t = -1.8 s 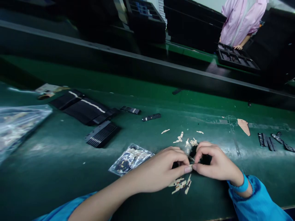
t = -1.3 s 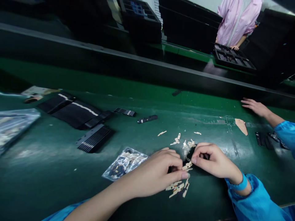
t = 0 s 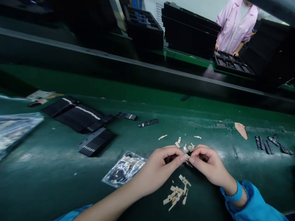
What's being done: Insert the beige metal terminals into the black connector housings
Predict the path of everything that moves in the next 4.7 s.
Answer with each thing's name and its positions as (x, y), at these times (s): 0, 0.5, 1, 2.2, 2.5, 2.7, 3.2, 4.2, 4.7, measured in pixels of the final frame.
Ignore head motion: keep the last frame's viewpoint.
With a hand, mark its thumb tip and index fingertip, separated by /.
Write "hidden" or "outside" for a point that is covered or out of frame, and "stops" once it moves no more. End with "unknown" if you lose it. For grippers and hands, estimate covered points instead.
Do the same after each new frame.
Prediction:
left hand: (186, 155)/(186, 166) (186, 155)/(179, 168) (183, 157)/(186, 164) (183, 163)/(188, 163) (182, 160)/(185, 166) (182, 162)/(186, 167) (183, 166)/(187, 170) (185, 164)/(188, 175) (187, 159)/(193, 171)
right hand: (189, 159)/(190, 163) (188, 163)/(189, 168) (188, 161)/(186, 166) (192, 162)/(189, 168) (192, 160)/(189, 160) (190, 162)/(188, 164) (192, 165)/(188, 169) (192, 160)/(192, 160) (193, 158)/(196, 162)

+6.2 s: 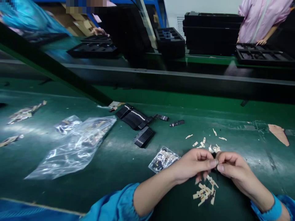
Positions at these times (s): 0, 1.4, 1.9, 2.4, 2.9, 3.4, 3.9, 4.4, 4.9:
beige metal terminal: (217, 163) hidden (220, 149) (218, 151) stops
left hand: (218, 158)/(209, 166) (215, 161)/(212, 163) (213, 160)/(214, 143) (212, 162)/(215, 147) stops
right hand: (216, 167)/(219, 170) (217, 153)/(219, 140) (222, 151)/(222, 153) (218, 153)/(219, 157) (218, 153)/(219, 157) (218, 154)/(218, 157) (218, 152)/(218, 156) (219, 154)/(218, 157) (219, 153)/(221, 158)

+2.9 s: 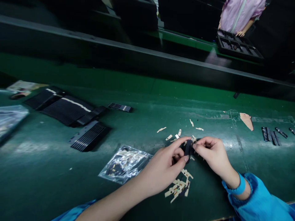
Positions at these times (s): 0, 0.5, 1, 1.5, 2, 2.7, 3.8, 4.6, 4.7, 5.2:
right hand: (194, 147)/(195, 150) (194, 147)/(193, 150) (194, 146)/(194, 150) (194, 147)/(194, 150) (195, 146)/(196, 151) (195, 148)/(195, 151) (194, 148)/(195, 151) (193, 149)/(194, 150) (193, 151)/(194, 150) (191, 153)/(195, 145)

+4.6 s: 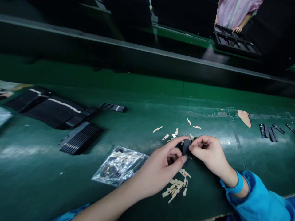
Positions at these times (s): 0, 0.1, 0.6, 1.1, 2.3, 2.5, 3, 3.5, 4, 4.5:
black connector housing: (186, 149) (185, 149) (185, 148) (188, 148) (187, 155) (189, 155) (190, 154) (185, 145) (187, 149) (185, 152)
left hand: (186, 157)/(189, 140) (186, 157)/(189, 140) (186, 156)/(189, 138) (186, 155)/(188, 152) (186, 154)/(185, 159) (188, 154)/(186, 159) (187, 154)/(186, 157) (184, 143)/(181, 152) (186, 147)/(183, 159) (186, 148)/(184, 159)
right hand: (190, 149)/(191, 150) (190, 150)/(191, 150) (188, 152)/(192, 144) (188, 150)/(192, 155) (190, 149)/(191, 148) (191, 149)/(193, 149) (192, 148)/(194, 149) (192, 146)/(195, 146) (191, 146)/(194, 149) (191, 146)/(197, 148)

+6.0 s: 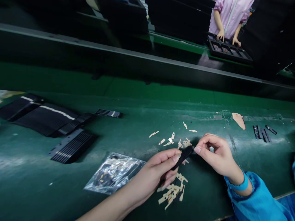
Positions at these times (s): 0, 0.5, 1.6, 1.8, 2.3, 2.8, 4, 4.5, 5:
black connector housing: (183, 157) (183, 158) (230, 146) (256, 137) stops
beige metal terminal: hidden hidden hidden (181, 180) (181, 180) (182, 170) (179, 156) (178, 159) (185, 158)
left hand: (184, 155)/(181, 165) (185, 157)/(183, 166) (187, 163)/(189, 154) (182, 154)/(173, 172) (179, 170)/(177, 175) (186, 172)/(182, 170) (174, 156)/(180, 160) (176, 161)/(178, 163) (176, 159)/(174, 163)
right hand: (194, 147)/(196, 151) (193, 149)/(196, 153) (234, 152)/(235, 146) (230, 159)/(230, 153) (192, 171)/(192, 176) (192, 166)/(193, 171) (183, 157)/(180, 161) (181, 161)/(182, 165) (182, 160)/(186, 165)

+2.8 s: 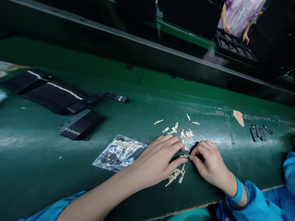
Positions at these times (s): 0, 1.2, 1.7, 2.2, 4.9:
beige metal terminal: (184, 157) (183, 142) (183, 145) (187, 146) (190, 139)
left hand: (187, 159)/(183, 157) (178, 143)/(183, 147) (179, 148)/(180, 150) (178, 147)/(176, 150) unknown
right hand: (192, 155)/(193, 159) (186, 144)/(183, 148) (184, 148)/(185, 151) (185, 147)/(188, 152) (183, 145)/(189, 144)

